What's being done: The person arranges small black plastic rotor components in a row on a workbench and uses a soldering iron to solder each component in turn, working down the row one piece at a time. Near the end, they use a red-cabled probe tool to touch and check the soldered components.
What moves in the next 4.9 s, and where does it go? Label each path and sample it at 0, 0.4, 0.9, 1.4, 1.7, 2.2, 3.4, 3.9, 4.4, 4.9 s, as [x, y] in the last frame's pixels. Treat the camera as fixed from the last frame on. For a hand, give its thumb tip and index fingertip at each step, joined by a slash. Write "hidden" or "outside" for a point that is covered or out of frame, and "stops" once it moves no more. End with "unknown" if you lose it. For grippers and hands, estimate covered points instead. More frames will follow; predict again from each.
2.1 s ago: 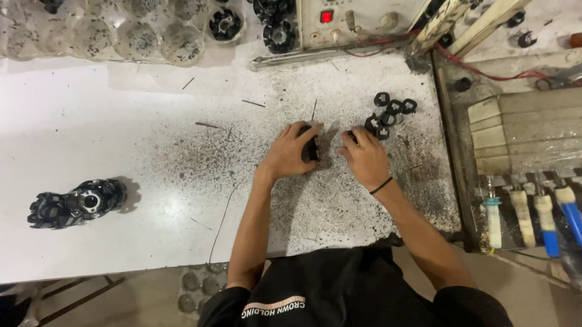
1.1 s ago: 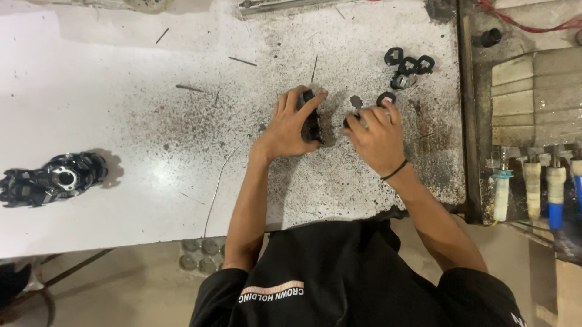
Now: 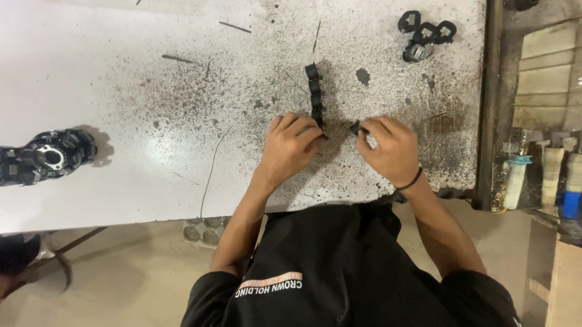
small black coil bobbin: [322, 133] [325, 139] [329, 146] stops
small black coil bobbin: [357, 128] [319, 153] [328, 157] [330, 150] [334, 159] [330, 153] [333, 163] stops
small black coil bobbin: [416, 51] [416, 51] [367, 132] [331, 165] [341, 177] [335, 170] [341, 174] [336, 174] stops
small black coil bobbin: [409, 21] [409, 21] [409, 21] [409, 21] [409, 45] [397, 74] [344, 189] [339, 190] stops
small black coil bobbin: [425, 34] [425, 34] [425, 34] [425, 34] [425, 34] [425, 34] [425, 34] [358, 78] [319, 73] [322, 76]
small black coil bobbin: [444, 33] [444, 33] [444, 33] [444, 33] [444, 33] [444, 33] [444, 33] [444, 33] [444, 33] [336, 48]
left hand: [312, 144]/[313, 138] [313, 146]/[315, 142] [324, 166]/[326, 156] [326, 161]/[329, 154] [328, 170]/[332, 165] [328, 159]/[329, 154] [341, 184]/[346, 179] [338, 202]/[345, 193] [318, 78]/[317, 58] [302, 73]/[306, 54]
right hand: [356, 135]/[359, 131] [325, 153]/[332, 152] [362, 132]/[374, 125] [330, 175]/[333, 171] [411, 63]/[415, 56] [342, 175]/[345, 169] [377, 144]/[382, 144] [370, 88]/[374, 89] [411, 62]/[417, 46] [336, 61]/[339, 48]

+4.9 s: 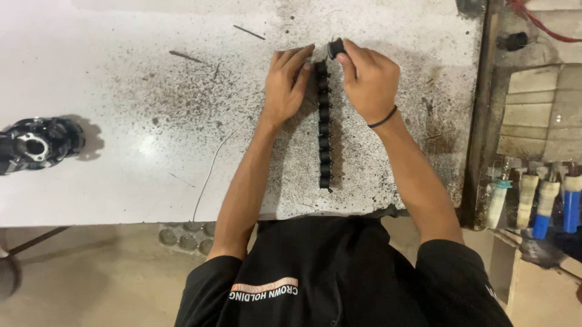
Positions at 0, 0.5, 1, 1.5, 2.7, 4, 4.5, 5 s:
small black coil bobbin: [336, 48] [322, 58] [342, 60] [342, 60] [342, 60] [342, 60] hidden hidden
blue-handled soldering iron: [572, 195] [572, 195] [572, 195] [572, 195] [572, 195] [405, 207] [410, 256] [409, 258]
thin solder wire: [208, 177] [208, 177] hidden hidden hidden [403, 225] [325, 196] [326, 200]
left hand: [306, 64]/[311, 46] [314, 71]/[315, 49] [251, 134]/[234, 110] [244, 139]/[246, 144] [435, 242]/[442, 242] [404, 239]/[419, 233] [322, 203]/[335, 192] [323, 203]/[333, 192]
right hand: [341, 55]/[345, 42] [385, 105]/[378, 91] [543, 248]/[555, 236] outside outside [434, 251]/[411, 193] [394, 251]/[399, 237] [387, 246]/[391, 231]

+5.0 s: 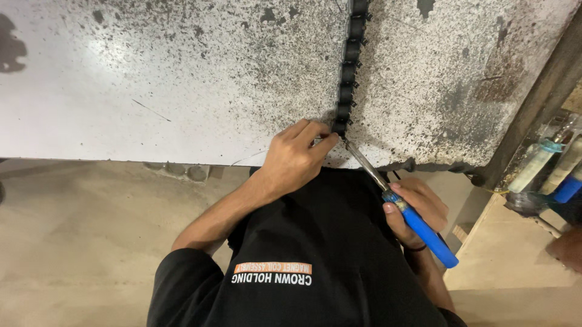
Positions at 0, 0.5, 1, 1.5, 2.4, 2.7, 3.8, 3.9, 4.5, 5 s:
blue-handled soldering iron: [400, 205] [390, 205] [416, 188] [406, 187] [424, 159] [420, 157] [435, 145] [433, 140] [452, 132] [444, 123]
thin solder wire: [323, 139] [330, 137] [327, 118] [336, 119] [337, 99] [343, 97] [344, 75] [344, 76] [350, 68] [355, 61]
left hand: [321, 147]/[335, 136] [327, 147]/[341, 138] [325, 124]/[344, 111] [333, 126]/[347, 116] [338, 99]/[347, 88] [338, 104]/[351, 90] [344, 83]/[352, 70] [346, 85]/[355, 72] [327, 97]/[342, 80] [340, 58]/[352, 46]
right hand: [387, 201]/[395, 185] [378, 200]/[388, 186] [402, 189]/[411, 169] [388, 181]/[400, 165] [407, 159]/[417, 140] [402, 156]/[413, 137] [420, 144]/[430, 121] [418, 140]/[428, 118] [438, 130]/[445, 109] [435, 128]/[454, 113]

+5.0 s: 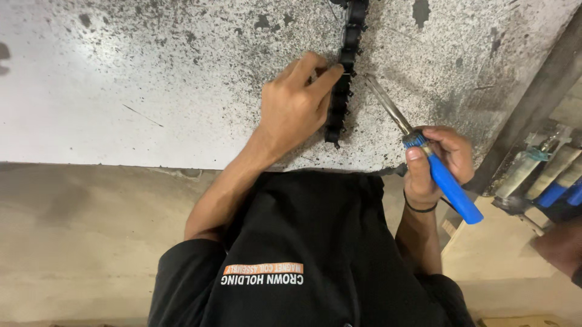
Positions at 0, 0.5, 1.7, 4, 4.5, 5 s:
blue-handled soldering iron: [423, 148] [411, 145] [418, 144] hidden hidden outside
thin solder wire: [344, 74] [339, 72] [347, 73] [224, 93] [224, 93] hidden
round black stator assembly: [348, 0] [348, 0] [348, 0] outside outside hidden
left hand: [327, 81]/[338, 71] [337, 86]/[346, 73] [330, 83]/[340, 74] outside outside unknown
right hand: [416, 149]/[434, 135] [392, 140]/[414, 128] [400, 136]/[420, 125] unknown

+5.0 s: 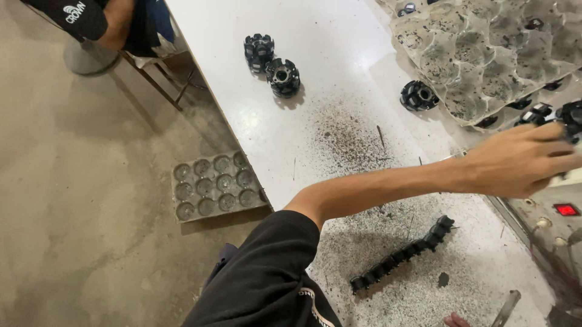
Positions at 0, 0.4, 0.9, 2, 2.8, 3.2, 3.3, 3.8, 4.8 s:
small black coil bobbin: [437, 233] [447, 223] [444, 232] [435, 227] stops
small black coil bobbin: [445, 223] [465, 210] [455, 222] [444, 217] stops
blue-handled soldering iron: [506, 311] outside outside [438, 268] [435, 320] [437, 316] [438, 315] [441, 317] outside
thin solder wire: hidden hidden hidden hidden [422, 242] [415, 256] [414, 258] hidden hidden
left hand: [543, 180]/[566, 165] [462, 213]/[473, 211] [455, 229]/[467, 225] [438, 228]/[452, 216] [415, 231]/[422, 228] [409, 239]/[415, 239] [408, 241]/[415, 242] [414, 245]/[418, 243] [398, 253]/[405, 252]
right hand: outside/[538, 322] outside outside [419, 257]/[435, 255] [432, 312]/[443, 308] [434, 310]/[445, 306] [434, 307]/[445, 303] [436, 309]/[450, 306] [424, 318]/[437, 315]

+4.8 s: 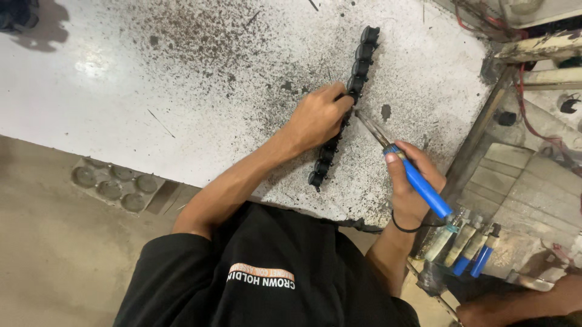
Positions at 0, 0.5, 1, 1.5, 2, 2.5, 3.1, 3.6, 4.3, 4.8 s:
blue-handled soldering iron: [401, 161] [422, 132] [418, 125] [431, 129] [429, 105] [428, 103] [438, 107] [437, 87] [433, 85] [454, 114]
thin solder wire: hidden hidden [365, 74] [371, 40] [368, 50] hidden hidden hidden hidden [384, 7]
left hand: [341, 109]/[347, 103] [351, 57]/[364, 53] [353, 77]/[359, 70] [359, 52]/[361, 45] [353, 53]/[364, 47] [364, 57]/[368, 54] [370, 24]/[375, 15] [361, 35]/[372, 31] [365, 44]/[370, 42] [376, 13]/[378, 8]
right hand: [394, 157]/[403, 145] [417, 126]/[423, 115] [412, 119]/[418, 109] [432, 121]/[433, 112] [425, 100]/[428, 90] [418, 97]/[426, 86] [437, 98]/[439, 89] [434, 78]/[437, 70] [426, 76]/[431, 67] [465, 109]/[452, 90]

